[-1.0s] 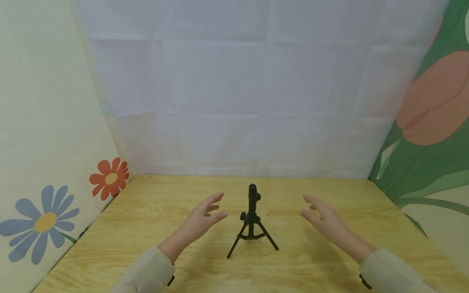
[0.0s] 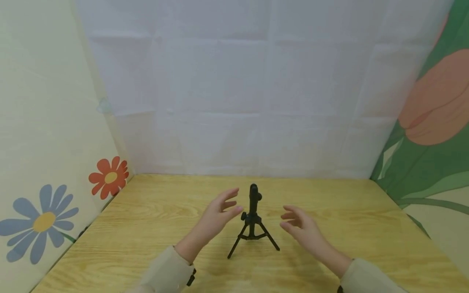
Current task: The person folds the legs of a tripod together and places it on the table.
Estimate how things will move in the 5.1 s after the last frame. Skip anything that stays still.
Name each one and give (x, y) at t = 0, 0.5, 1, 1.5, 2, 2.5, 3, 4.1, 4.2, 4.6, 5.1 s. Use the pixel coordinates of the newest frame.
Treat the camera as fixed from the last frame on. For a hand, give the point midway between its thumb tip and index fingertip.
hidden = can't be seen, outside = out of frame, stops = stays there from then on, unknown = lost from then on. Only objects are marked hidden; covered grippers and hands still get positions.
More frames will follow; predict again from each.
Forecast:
left hand: (233, 197) (243, 192) (247, 191) (248, 190) (250, 190) (248, 191) (248, 190) (249, 192) (248, 191) (247, 191) (234, 206)
right hand: (273, 214) (266, 217) (257, 223) (254, 227) (254, 229) (253, 229) (252, 227) (251, 226) stops

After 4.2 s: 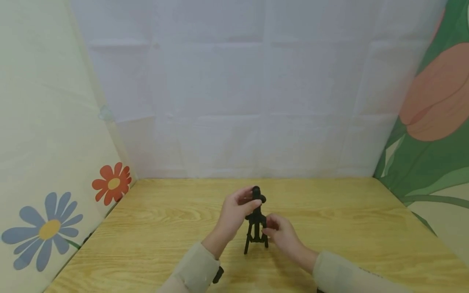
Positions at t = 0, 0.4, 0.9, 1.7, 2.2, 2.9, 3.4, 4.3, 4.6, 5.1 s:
left hand: (250, 193) (249, 192) (236, 208) (245, 223) (245, 226) stops

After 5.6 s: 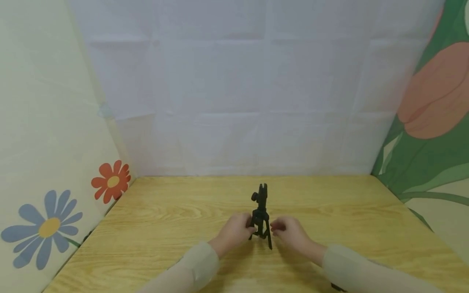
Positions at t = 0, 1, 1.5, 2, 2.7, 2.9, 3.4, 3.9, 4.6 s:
left hand: (247, 230) (247, 233) (243, 224) (251, 216) (251, 221) (251, 221) (250, 223) stops
right hand: (264, 230) (266, 234) (265, 229) (264, 227) (259, 225) (259, 226) (257, 224) (255, 225) (263, 227)

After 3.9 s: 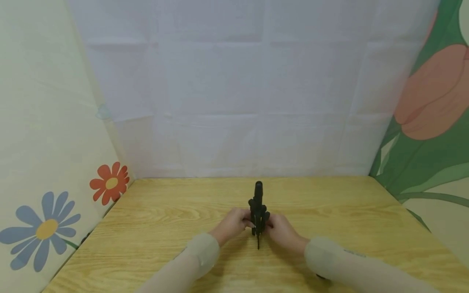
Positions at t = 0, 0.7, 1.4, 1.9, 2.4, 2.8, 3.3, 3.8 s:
right hand: (252, 226) (261, 228) (260, 234) (260, 235) (260, 231) stops

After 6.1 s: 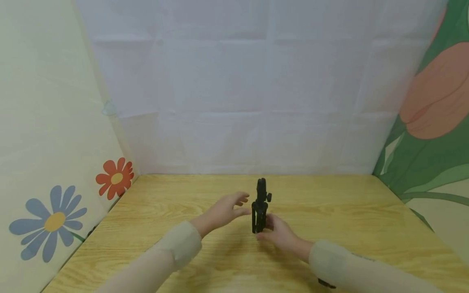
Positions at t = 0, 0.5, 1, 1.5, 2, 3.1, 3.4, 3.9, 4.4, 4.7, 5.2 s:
black mini tripod: (260, 207) (260, 207) (260, 207) (262, 208) (262, 210) (260, 217) stops
left hand: (243, 202) (253, 189) (258, 188) (251, 191) (242, 194) (229, 215) (228, 217) (228, 221) stops
right hand: (250, 225) (250, 225) (251, 225) (261, 226) (268, 226) (276, 221) (275, 219) (275, 217) (274, 218) stops

